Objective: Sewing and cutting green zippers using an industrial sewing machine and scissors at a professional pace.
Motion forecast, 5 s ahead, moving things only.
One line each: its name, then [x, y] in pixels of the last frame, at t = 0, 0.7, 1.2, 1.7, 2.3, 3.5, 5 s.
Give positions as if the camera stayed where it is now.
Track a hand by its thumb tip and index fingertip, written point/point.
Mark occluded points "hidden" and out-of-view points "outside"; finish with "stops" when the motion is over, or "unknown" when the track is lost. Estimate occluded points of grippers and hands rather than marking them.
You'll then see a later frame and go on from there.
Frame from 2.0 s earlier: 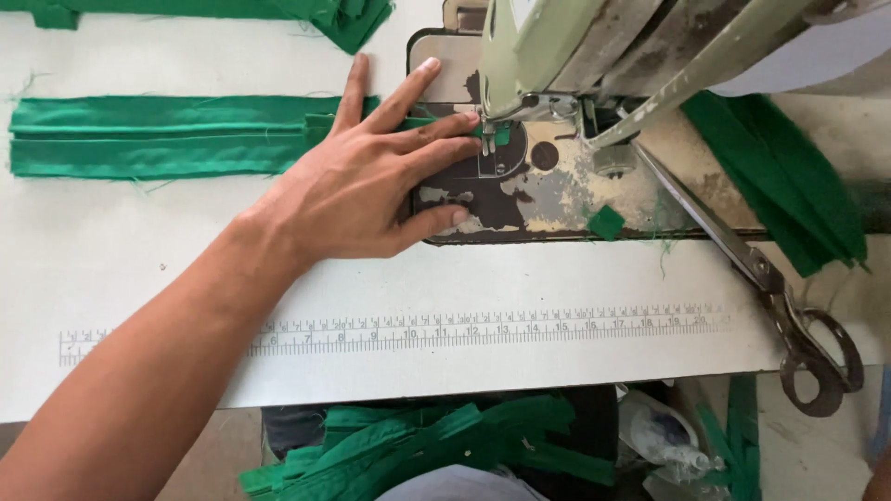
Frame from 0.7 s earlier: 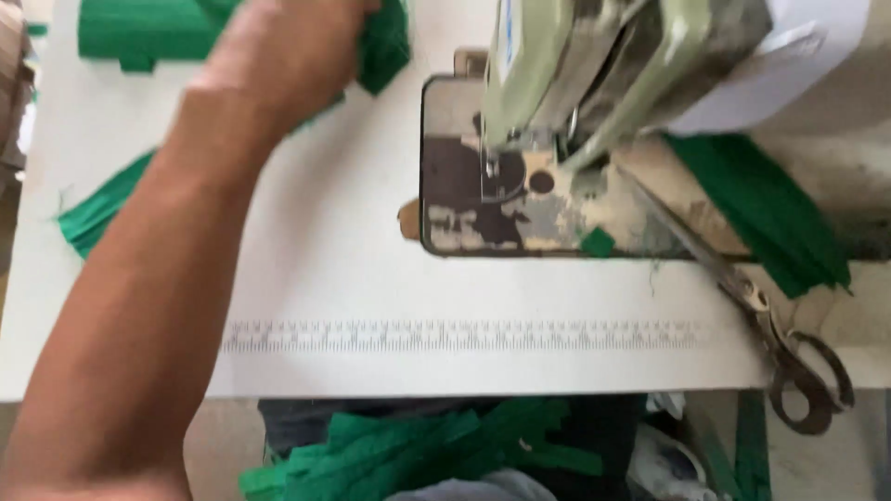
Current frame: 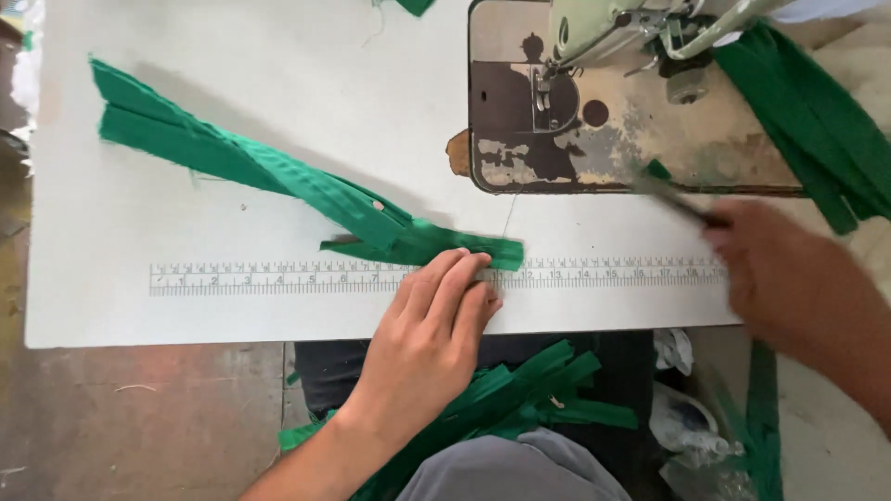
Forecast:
green zipper sewn into fabric strip: [299, 188] [284, 194] [294, 195] [306, 187] [307, 181] [327, 154] [307, 250]
large metal scissors: [710, 220] [627, 267] [602, 282] [597, 306] [602, 234] [813, 194] [813, 194]
left hand: [497, 295]/[481, 287] [493, 310]/[482, 299] [494, 316]/[485, 300] [474, 258]/[481, 229] [485, 268]/[485, 168] [574, 305]/[575, 272] [502, 284]/[528, 227]
right hand: [708, 240]/[708, 225] [623, 300]/[661, 284] [581, 307]/[623, 295] [587, 324]/[618, 319] [619, 264]/[627, 239] [613, 222]/[563, 238] [588, 225]/[595, 237]

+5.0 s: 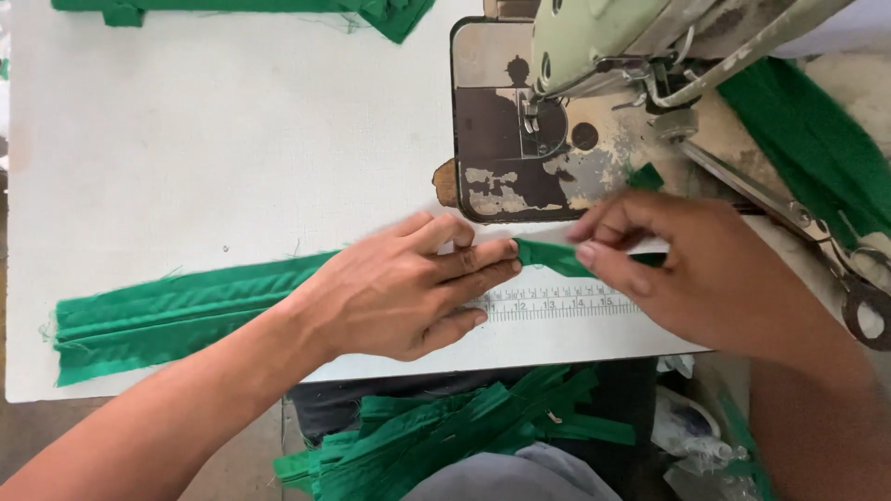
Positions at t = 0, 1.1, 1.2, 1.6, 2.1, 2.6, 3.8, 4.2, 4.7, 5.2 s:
green zipper sewn into fabric strip: [285, 295] [277, 288] [278, 292] [237, 288] [520, 257] [519, 310] [529, 303] [533, 298] [538, 315] [530, 327]
large metal scissors: [802, 220] [802, 220] [802, 220] [802, 220] [802, 220] [802, 220] [802, 220] [802, 220] [802, 220] [718, 200]
left hand: [487, 323]/[512, 262] [481, 297]/[492, 269] [471, 283]/[481, 265] [440, 315]/[464, 284] [565, 312]/[565, 235] [528, 237]/[532, 195] [531, 233]/[533, 179] [515, 195]/[522, 163] [541, 251]/[523, 185] [531, 270]/[532, 191]
right hand: [575, 256]/[582, 267] [522, 345]/[517, 286] [542, 322]/[537, 272] [507, 332]/[507, 260] [586, 193]/[547, 165] [581, 143]/[593, 115] [549, 259]/[552, 212] [532, 234]/[533, 179] [639, 214]/[671, 161] [709, 226]/[693, 206]

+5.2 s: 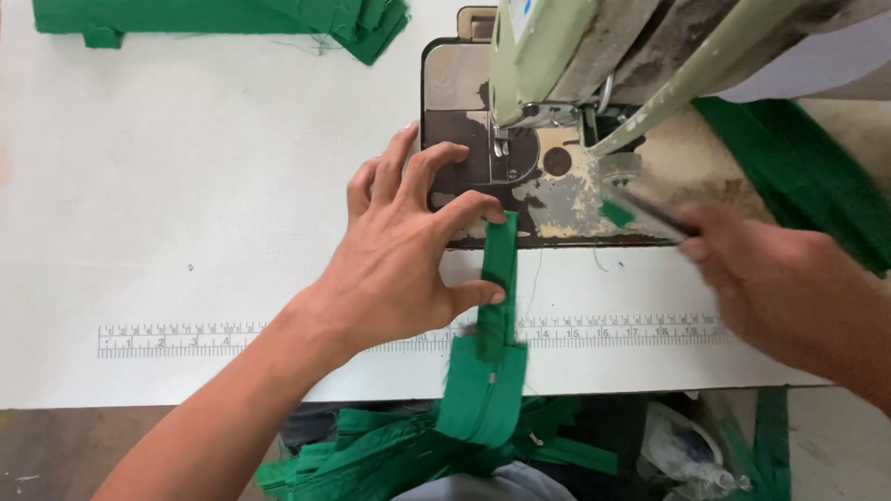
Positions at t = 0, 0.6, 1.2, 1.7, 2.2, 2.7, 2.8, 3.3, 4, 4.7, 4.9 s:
green zipper sewn into fabric strip: [490, 359] [490, 359] [493, 355] [494, 369] [494, 377] [482, 323] stops
large metal scissors: [696, 234] [598, 253] [582, 251] [588, 257] [789, 221] stops
short green zipper offcut: hidden hidden hidden [507, 306] [506, 313] [340, 137] [340, 135] [340, 125] stops
left hand: [496, 299]/[498, 220] [496, 300]/[492, 214] [502, 307]/[494, 212] [507, 309]/[498, 216] [506, 319]/[503, 220] [366, 140]/[330, 69] [425, 161]/[405, 140] [509, 260]/[489, 199] [506, 274]/[496, 207] [476, 197]/[503, 179] [473, 216]/[490, 194]
right hand: [691, 258]/[675, 236] [590, 284]/[617, 260] [573, 276]/[610, 258] [574, 280]/[613, 267] [585, 255]/[578, 209] [516, 246]/[498, 200] [513, 245]/[500, 201] [511, 209]/[498, 184] [525, 180]/[520, 167] [502, 232]/[502, 214] [513, 226]/[506, 205]

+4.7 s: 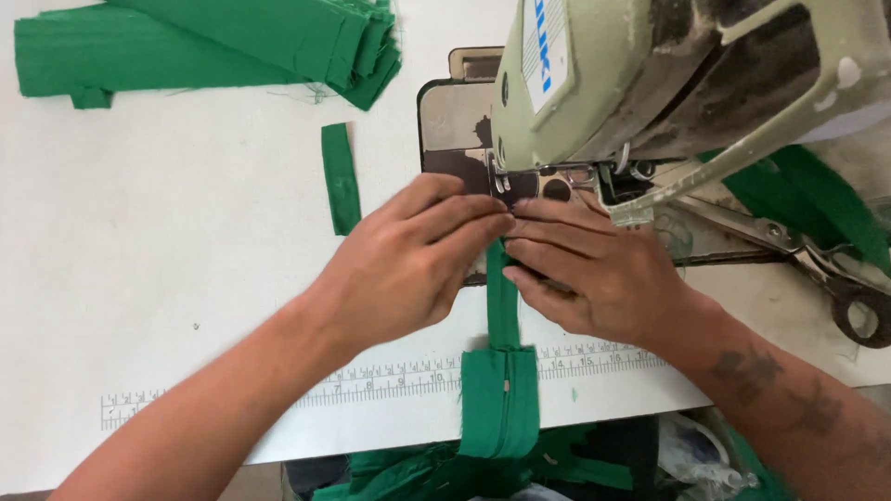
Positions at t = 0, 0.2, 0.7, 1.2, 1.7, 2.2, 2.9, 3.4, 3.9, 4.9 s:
green zipper sewn into fabric strip: [501, 369] [501, 367] [503, 367] [503, 366] [504, 369] [499, 374] [322, 411] [255, 258] [260, 255] [261, 251]
left hand: [483, 242]/[507, 222] [480, 258]/[494, 235] [501, 246]/[493, 235] [492, 234]/[487, 224] [489, 227]/[489, 230] [519, 312]/[487, 238] [362, 309]/[413, 268] [477, 298]/[488, 248] [486, 313]/[500, 239] [474, 294]/[487, 243]
right hand: [509, 270]/[507, 253] [518, 263]/[510, 244] [520, 262]/[514, 230] [527, 245]/[512, 227] [516, 244]/[517, 227] [544, 277]/[511, 242] [509, 327]/[507, 242] [520, 319]/[503, 246] [510, 321]/[502, 236] [512, 298]/[502, 233]

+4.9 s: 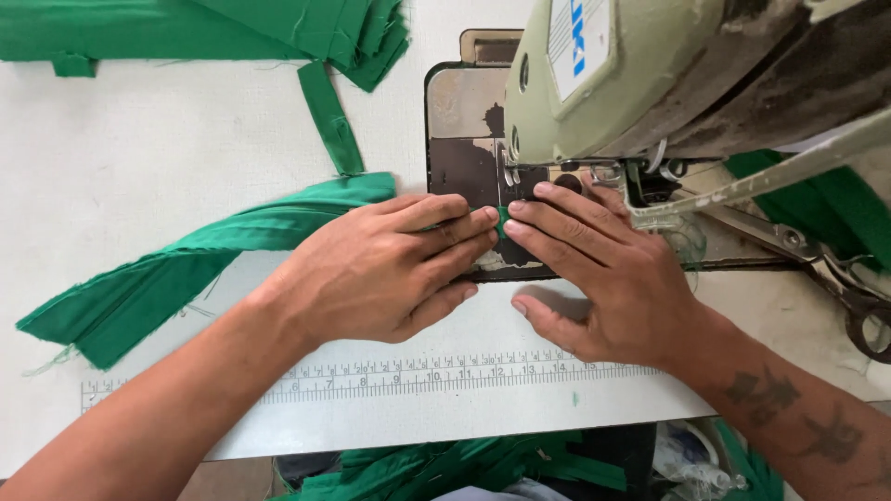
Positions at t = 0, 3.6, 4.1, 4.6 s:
green zipper sewn into fabric strip: [248, 237] [216, 205] [217, 211] [122, 277]
left hand: [475, 292]/[490, 237] [473, 127]/[493, 119] [450, 135]/[476, 108] [352, 229]/[386, 190]

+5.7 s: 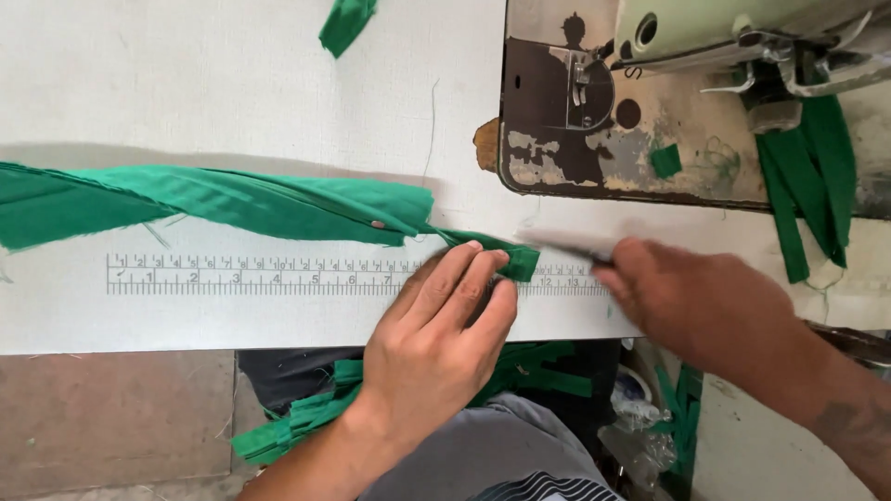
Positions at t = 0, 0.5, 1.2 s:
green zipper sewn into fabric strip: [244, 203] [257, 203] [316, 236]
large metal scissors: [620, 262] [608, 312] [847, 275]
left hand: [505, 288]/[504, 293] [513, 301]/[515, 294] [310, 235]/[335, 188]
right hand: [608, 279]/[638, 276] [588, 338]/[628, 334] [716, 228]/[758, 169]

